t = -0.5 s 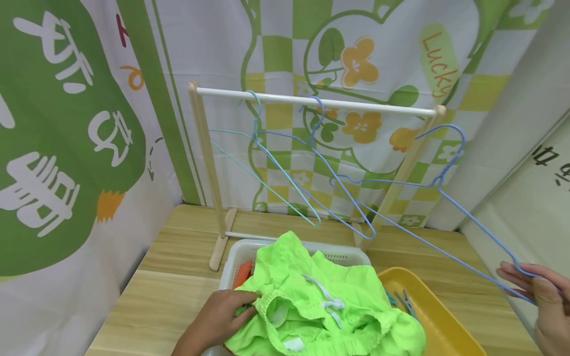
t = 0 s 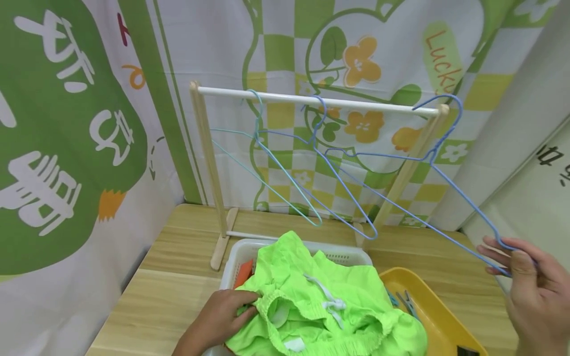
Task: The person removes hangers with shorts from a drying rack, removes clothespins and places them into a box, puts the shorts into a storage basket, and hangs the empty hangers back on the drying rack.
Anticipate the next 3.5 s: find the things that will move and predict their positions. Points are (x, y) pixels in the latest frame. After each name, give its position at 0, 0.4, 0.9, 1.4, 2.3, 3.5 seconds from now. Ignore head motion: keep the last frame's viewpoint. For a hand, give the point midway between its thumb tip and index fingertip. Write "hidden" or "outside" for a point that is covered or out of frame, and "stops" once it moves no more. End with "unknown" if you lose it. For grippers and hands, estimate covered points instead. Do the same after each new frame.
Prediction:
blue wire hanger: (423, 193) (410, 185) (397, 191) (391, 188) stops
left hand: (264, 305) (265, 305) (264, 305) (265, 307) (264, 279) (277, 291)
right hand: (508, 242) (489, 230) (470, 231) (460, 242) (393, 291) (395, 313)

